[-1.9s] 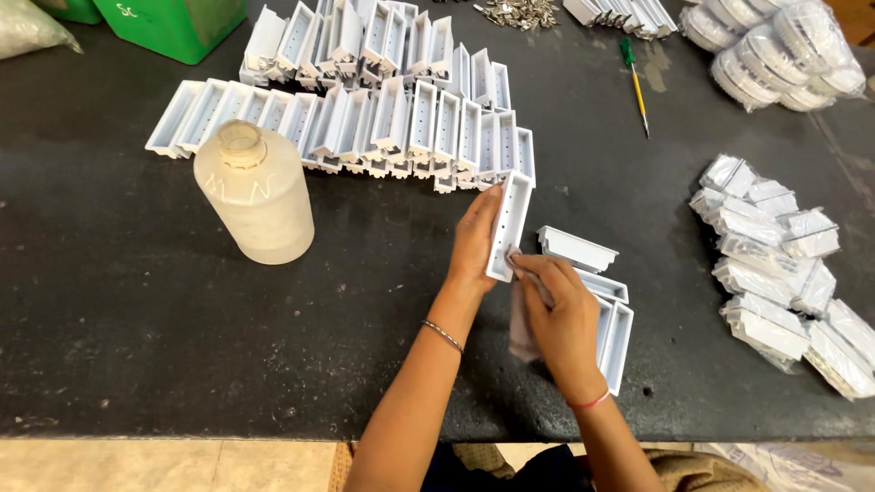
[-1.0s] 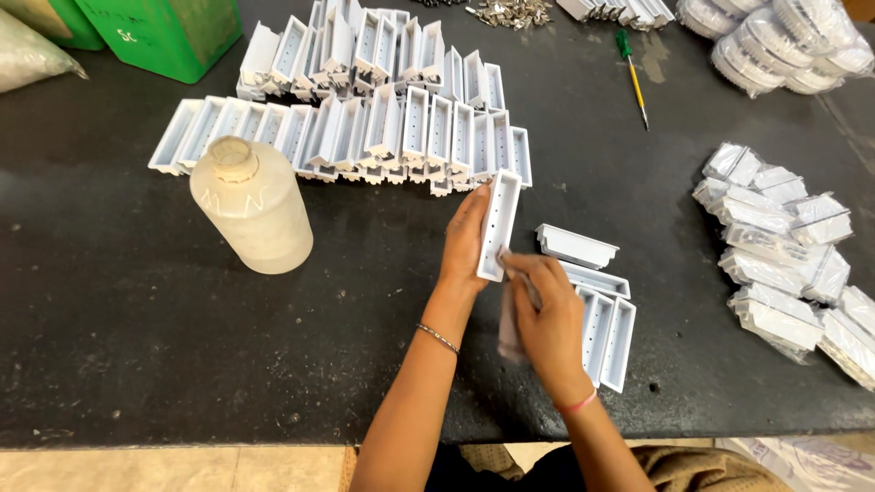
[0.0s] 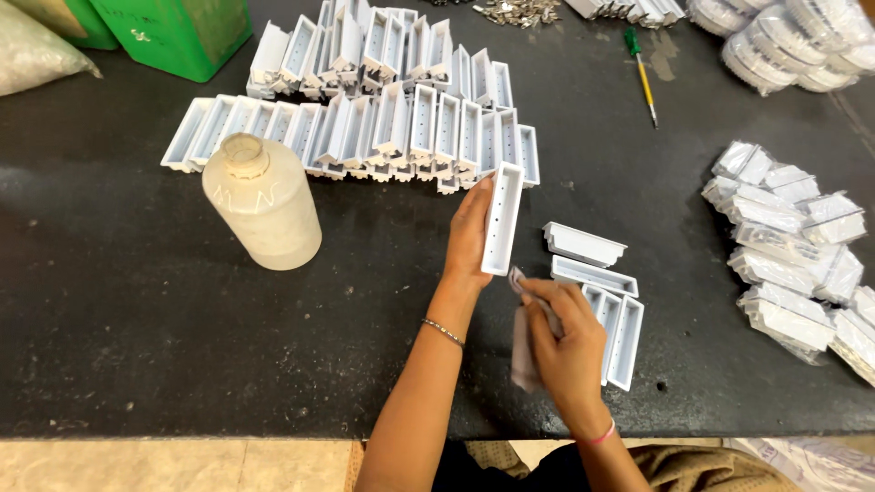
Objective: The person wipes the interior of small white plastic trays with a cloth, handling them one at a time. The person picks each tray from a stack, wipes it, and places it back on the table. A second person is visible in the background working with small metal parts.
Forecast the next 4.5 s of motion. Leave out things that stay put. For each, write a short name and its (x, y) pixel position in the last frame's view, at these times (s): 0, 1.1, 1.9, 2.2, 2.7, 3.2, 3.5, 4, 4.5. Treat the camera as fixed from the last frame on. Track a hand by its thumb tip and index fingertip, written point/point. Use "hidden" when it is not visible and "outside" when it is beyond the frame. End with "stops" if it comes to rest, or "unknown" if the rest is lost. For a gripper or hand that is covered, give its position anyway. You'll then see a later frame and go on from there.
white plastic tray: (503, 219) (510, 223) (492, 218) (492, 216) (518, 224) (561, 234) (553, 225) (577, 230) (541, 228)
grey wiping cloth: (525, 342) (527, 326) (509, 324) (515, 317) (535, 318) (594, 276) (580, 313) (612, 229) (566, 286)
left hand: (484, 185)/(503, 174) (484, 194)/(491, 178) (463, 192)/(471, 176) (464, 189)/(473, 174) (495, 190)/(514, 180) (546, 197)/(565, 188) (538, 187)/(556, 179) (565, 187)/(578, 178) (525, 192)/(534, 185)
right hand: (532, 304)/(527, 284) (529, 279)/(531, 267) (513, 278)/(516, 264) (519, 273)/(519, 258) (534, 277)/(527, 259) (599, 229)/(593, 213) (575, 272)/(569, 251) (628, 180)/(631, 166) (557, 248)/(547, 226)

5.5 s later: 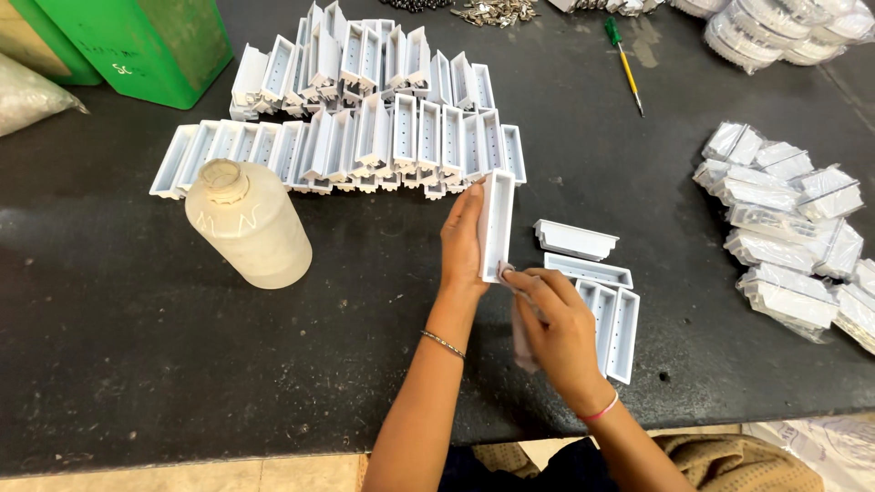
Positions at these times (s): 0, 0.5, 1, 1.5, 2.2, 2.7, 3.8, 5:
grey wiping cloth: (522, 328) (525, 316) (515, 321) (511, 322) (515, 325) (509, 327) (517, 332) (704, 337)
left hand: (473, 190)/(489, 178) (479, 193)/(496, 182) (473, 192)/(494, 189) (472, 195)/(490, 197) (471, 193)/(493, 192) (470, 195)/(491, 193) (471, 195)/(490, 193) (489, 195)/(504, 186)
right hand: (520, 295)/(511, 272) (523, 279)/(506, 254) (513, 285)/(502, 265) (510, 287)/(498, 263) (513, 293)/(499, 264) (507, 293)/(495, 266) (514, 302)/(500, 276) (719, 311)/(724, 299)

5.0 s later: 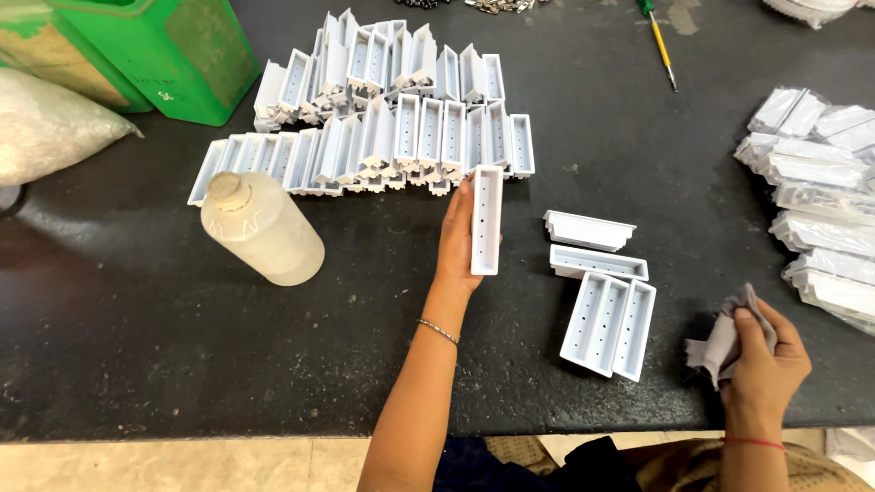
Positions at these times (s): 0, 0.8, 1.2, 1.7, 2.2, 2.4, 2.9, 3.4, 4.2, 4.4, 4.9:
white plastic tray: (487, 220) (434, 214) (428, 218) (426, 217) (429, 219) (428, 218) (426, 219) (426, 219) (433, 219) (437, 219) (468, 222)
grey wiping cloth: (722, 340) (459, 320) (463, 311) (456, 318) (456, 325) (459, 322) (456, 323) (461, 320) (481, 310) (543, 311) (565, 350)
left hand: (463, 187)/(485, 176) (384, 200)/(424, 201) (377, 206)/(418, 205) (374, 206)/(414, 205) (377, 205)/(419, 205) (378, 207)/(419, 204) (373, 205)/(415, 201) (376, 207)/(415, 203) (381, 202)/(419, 193) (387, 198)/(432, 199) (430, 191)/(470, 203)
right hand: (741, 311)/(748, 296) (465, 288)/(459, 256) (466, 281)/(458, 249) (461, 283)/(449, 252) (458, 288)/(448, 257) (462, 286)/(450, 254) (457, 290)/(445, 261) (462, 287)/(451, 257) (483, 275)/(470, 243) (548, 266)/(548, 245) (570, 306)/(568, 282)

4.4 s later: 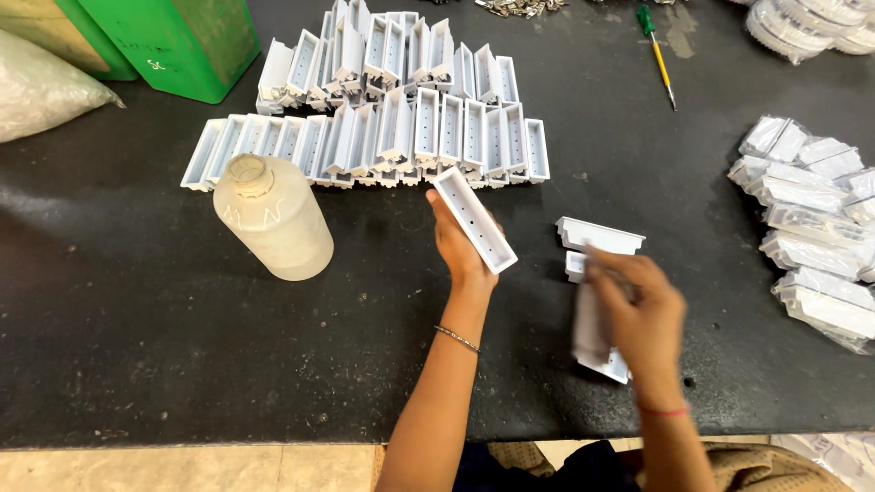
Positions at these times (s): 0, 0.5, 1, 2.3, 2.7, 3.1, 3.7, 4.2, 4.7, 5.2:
white plastic tray: (474, 220) (508, 225) (527, 236) (538, 245) (531, 246) (533, 248) (536, 252) (558, 255) (556, 244) (554, 246)
grey wiping cloth: (589, 317) (612, 355) (554, 335) (677, 391) (738, 380) (733, 381) (729, 380) (590, 280) (566, 273) (565, 275)
left hand: (425, 196)/(469, 199) (470, 191)/(507, 205) (501, 193)/(533, 214) (520, 199)/(545, 229) (517, 200)/(550, 225) (521, 203)/(549, 229) (518, 203)/(536, 228) (537, 204)/(548, 225) stops
right hand: (596, 273)/(595, 252) (617, 313)/(615, 289) (552, 301)/(541, 274) (686, 350)/(683, 329) (762, 354)/(769, 337) (757, 355)/(764, 340) (757, 349)/(764, 335) (606, 241)/(614, 211) (573, 236)/(576, 205) (571, 237)/(573, 204)

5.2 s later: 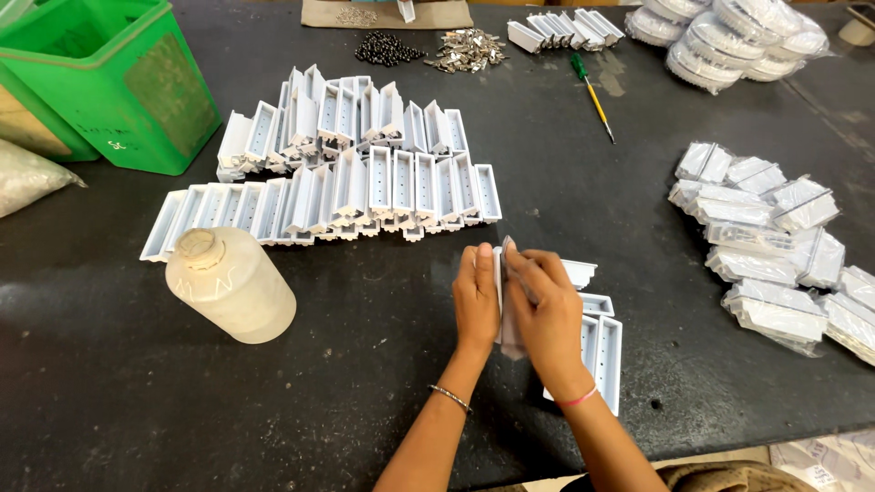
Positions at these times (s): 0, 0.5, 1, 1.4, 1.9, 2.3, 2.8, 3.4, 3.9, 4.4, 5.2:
white plastic tray: (498, 287) (498, 294) (480, 287) (468, 294) (470, 285) (462, 199) (455, 159) (468, 178) stops
grey wiping cloth: (510, 314) (597, 315) (665, 364) (667, 366) (672, 367) (677, 363) (681, 364) (681, 362) (680, 361) (678, 363) (670, 358)
white plastic tray: (577, 272) (577, 272) (577, 272) (577, 272) (577, 272) (577, 272) (577, 272) (577, 272) (546, 238) (534, 228) (503, 265)
left hand: (483, 247)/(494, 268) (467, 242)/(496, 264) (464, 243)/(479, 256) (460, 254)/(454, 248) (493, 304)/(457, 276) (477, 223)/(447, 202) (465, 176)/(443, 175) (559, 246)/(563, 214) (524, 243)/(548, 221) (537, 235)/(507, 221) (489, 229)/(519, 243)
right hand: (511, 277)/(509, 247) (600, 277)/(599, 263) (682, 337)/(686, 328) (681, 337)/(687, 323) (687, 337)/(692, 323) (691, 334)/(695, 319) (694, 334)/(697, 319) (695, 333)/(699, 318) (695, 332)/(697, 317) (694, 332)/(698, 319) (684, 322)/(686, 308)

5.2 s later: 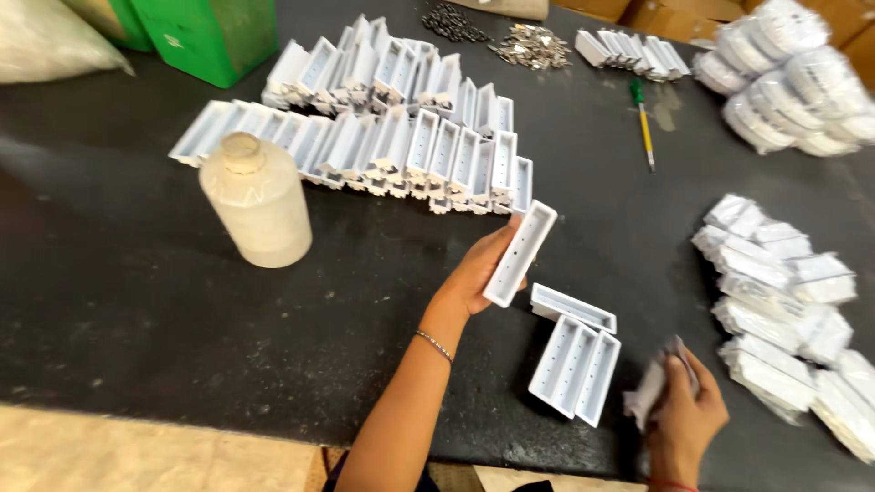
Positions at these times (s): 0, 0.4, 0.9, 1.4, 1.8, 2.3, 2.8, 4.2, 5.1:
grey wiping cloth: (652, 385) (566, 280) (513, 338) (508, 362) (553, 279) (522, 336) (521, 326) (541, 292) (573, 397)
white plastic tray: (520, 253) (527, 265) (524, 260) (522, 259) (531, 268) (525, 261) (520, 258) (511, 265) (502, 260)
left hand: (515, 215)/(540, 237) (527, 227)/(548, 225) (516, 221)/(536, 219) (510, 222)/(529, 218) (526, 227)/(547, 224) (516, 225)/(533, 220) (511, 223)/(525, 217) (505, 226)/(527, 224) (504, 226)/(513, 225)
right hand: (676, 355)/(681, 343) (573, 244)/(572, 224) (523, 299)/(515, 281) (511, 329)/(507, 306) (568, 237)/(571, 217) (517, 297)/(506, 276) (518, 288)/(504, 267) (547, 253)/(539, 230) (577, 352)/(572, 331)

